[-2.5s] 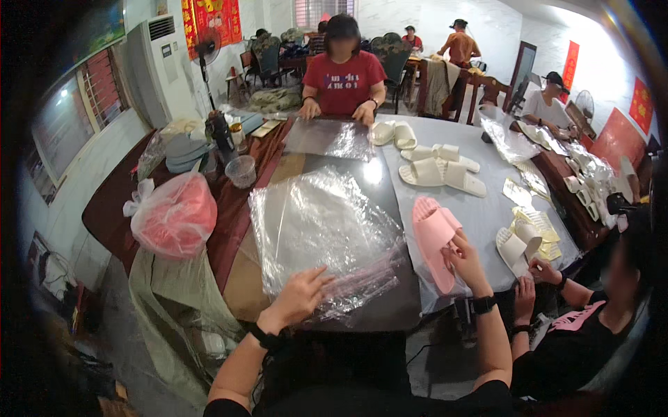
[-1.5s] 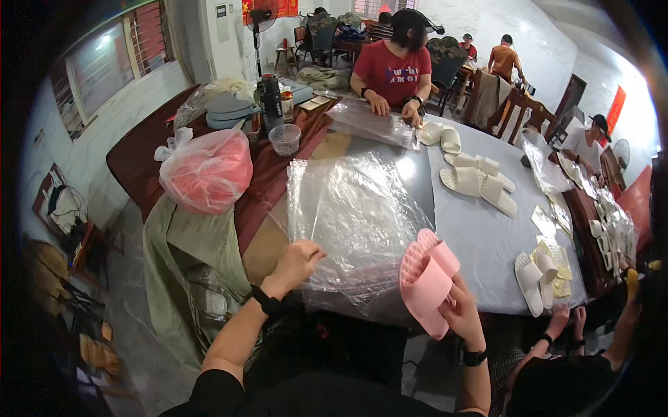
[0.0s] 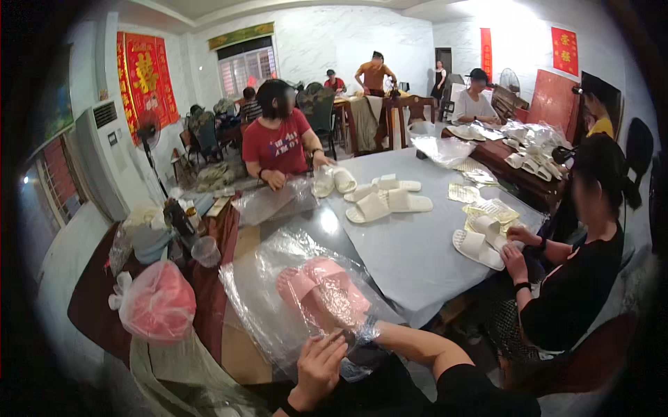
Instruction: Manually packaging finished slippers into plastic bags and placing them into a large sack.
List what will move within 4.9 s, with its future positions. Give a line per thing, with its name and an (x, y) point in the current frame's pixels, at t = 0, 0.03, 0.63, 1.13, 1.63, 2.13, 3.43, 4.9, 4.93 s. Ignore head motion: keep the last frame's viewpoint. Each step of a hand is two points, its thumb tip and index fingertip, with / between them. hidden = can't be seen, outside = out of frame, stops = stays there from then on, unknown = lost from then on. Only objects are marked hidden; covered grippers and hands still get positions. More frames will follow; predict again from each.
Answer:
pair of pink slippers: (322, 294) (321, 288) (318, 289) (319, 293) (319, 293) (319, 293) (318, 304) (201, 404) (196, 405)
clear plastic bag: (313, 297) (315, 293) (310, 296) (326, 301) (319, 303) (319, 311) (319, 302) (192, 400) (189, 403)
left hand: (342, 352)/(345, 344) (341, 351)/(344, 344) (315, 345)/(310, 323) (308, 359)/(316, 343) (312, 366)/(320, 350) (299, 367)/(305, 353) (324, 363)/(325, 330) (198, 412)/(194, 409) (199, 409)/(193, 405)
right hand: (324, 312)/(324, 295) (322, 312)/(323, 295) (337, 333)/(331, 310) (403, 305)/(384, 287) (388, 322)/(368, 317) (388, 332)/(369, 323) (368, 322)/(356, 315) (372, 315)/(365, 314) (372, 315)/(365, 314)

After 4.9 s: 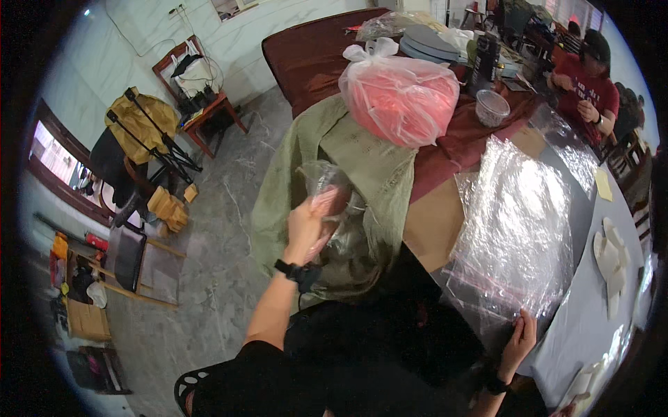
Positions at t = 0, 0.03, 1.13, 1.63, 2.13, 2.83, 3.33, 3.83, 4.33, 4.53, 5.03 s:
pair of white slippers: (579, 387) (579, 387) (579, 387) (579, 387) (579, 387) (579, 387) (574, 277) (570, 277) (567, 312) (565, 323) (570, 324)
left hand: (314, 205)/(313, 198) (318, 203)/(317, 194) (299, 274)/(296, 265) (280, 259)/(286, 248) (298, 251)/(296, 240) (342, 219)/(349, 216) (450, 276)/(475, 273) (451, 283)/(470, 278) (449, 274)/(468, 279) (453, 278)/(477, 285) (468, 290)/(498, 287)
right hand: (521, 317)/(520, 310) (521, 317)/(520, 309) (529, 327)/(531, 319) (526, 330)/(527, 320) (513, 319)/(518, 308) (498, 308)/(512, 291) (571, 310)/(570, 298) (566, 288)/(563, 283) (567, 317)/(568, 314) (564, 330)/(566, 326) (557, 336)/(567, 325)

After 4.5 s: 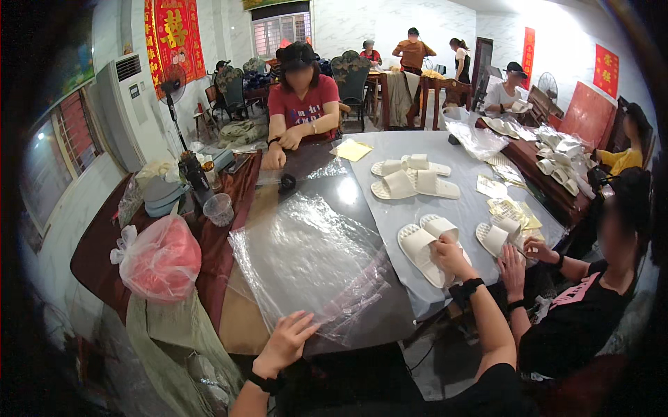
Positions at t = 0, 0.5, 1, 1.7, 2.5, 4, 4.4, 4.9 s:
pair of white slippers: (431, 247) (435, 243) (426, 267) (355, 343) (341, 310) (332, 279) stops
clear plastic bag: (311, 266) (311, 266) (311, 266) (313, 259) (319, 282) (325, 283) (330, 279) (331, 280)
left hand: (301, 337)/(318, 324) (317, 333)/(328, 310) (312, 328)/(313, 310) (298, 310)/(300, 305) (330, 326)/(336, 320) (340, 330)/(338, 304) (342, 339)/(342, 312) (326, 344)/(336, 326)
right hand: (435, 252)/(433, 248) (435, 261)/(433, 246) (438, 278)/(432, 266) (376, 353)/(365, 351) (347, 317)/(338, 311) (339, 320)/(335, 299) (386, 348)/(380, 335) (412, 297)/(395, 278)

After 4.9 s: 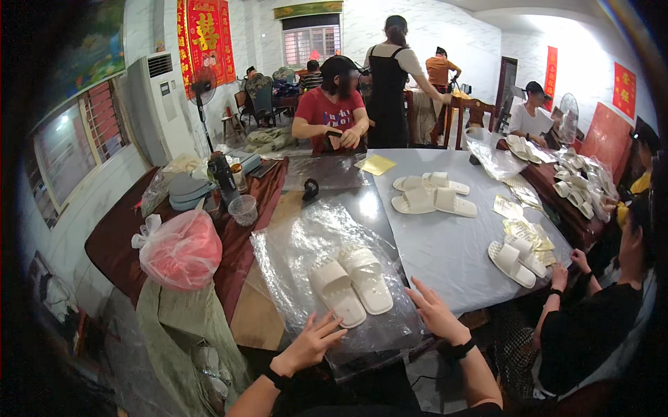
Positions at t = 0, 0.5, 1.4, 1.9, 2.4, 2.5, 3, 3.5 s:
pair of white slippers: (352, 286) (352, 286) (352, 286) (352, 288) (350, 293) (350, 294) (349, 298) (335, 312)
clear plastic bag: (347, 287) (347, 289) (348, 291) (349, 283) (345, 284) (345, 285) (348, 291) (340, 314)
left hand: (333, 347)/(346, 330) (322, 359)/(341, 345) (319, 358)/(324, 349) (312, 340)/(314, 341) (307, 328)/(299, 311) (306, 331)/(296, 309) (347, 352)/(351, 317) (322, 341)/(331, 320)
right hand: (422, 309)/(408, 289) (425, 317)/(403, 298) (414, 341)/(402, 337) (409, 317)/(410, 318) (402, 313)/(404, 304) (402, 314)/(404, 301) (394, 317)/(390, 315) (385, 325)/(379, 314)

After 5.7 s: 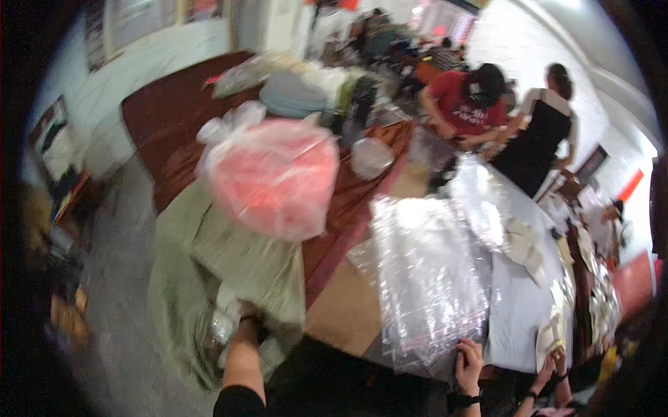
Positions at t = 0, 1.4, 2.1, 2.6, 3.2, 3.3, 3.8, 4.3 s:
pair of white slippers: (542, 259) (542, 259) (542, 259) (542, 259) (542, 259) (542, 259) (539, 256) (549, 296)
left hand: (278, 300)/(273, 285) (239, 291)/(238, 288) (382, 340)/(402, 321) (396, 348)/(408, 327) (397, 355)/(408, 334) (396, 356)/(408, 336) (396, 362)/(409, 342) (399, 353)/(408, 334)
right hand: (462, 353)/(462, 347) (450, 351)/(455, 339) (461, 356)/(466, 344) (498, 333)/(502, 321) (518, 290)/(524, 279) (518, 289)/(525, 276) (523, 280)/(523, 271) (536, 312)/(527, 311)

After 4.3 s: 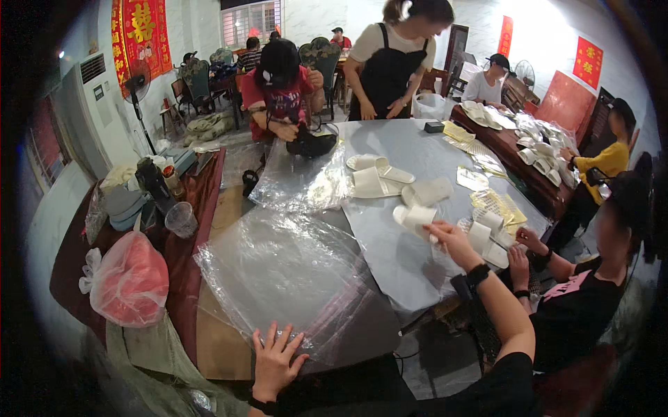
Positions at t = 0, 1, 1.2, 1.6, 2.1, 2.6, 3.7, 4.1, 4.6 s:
pair of white slippers: (423, 206) (413, 239) (410, 238) (408, 255) (411, 259) (393, 296) (309, 280) (307, 285) (304, 286)
clear plastic bag: (287, 281) (287, 281) (287, 281) (287, 281) (287, 281) (287, 281) (292, 286) (306, 297) (309, 296)
left hand: (307, 357)/(301, 338) (301, 356)/(296, 339) (300, 355)/(296, 338) (294, 357)/(296, 339) (293, 353)/(299, 337) (289, 340)/(309, 328) (328, 366)/(343, 347) (307, 354)/(308, 329) (314, 358)/(308, 328)
right hand: (431, 227)/(424, 231) (419, 244)/(407, 236) (410, 245)/(406, 242) (406, 261)/(403, 255) (415, 270)/(410, 260) (422, 302)/(406, 296) (317, 288)/(313, 279) (333, 333)/(319, 314) (317, 337)/(298, 315)

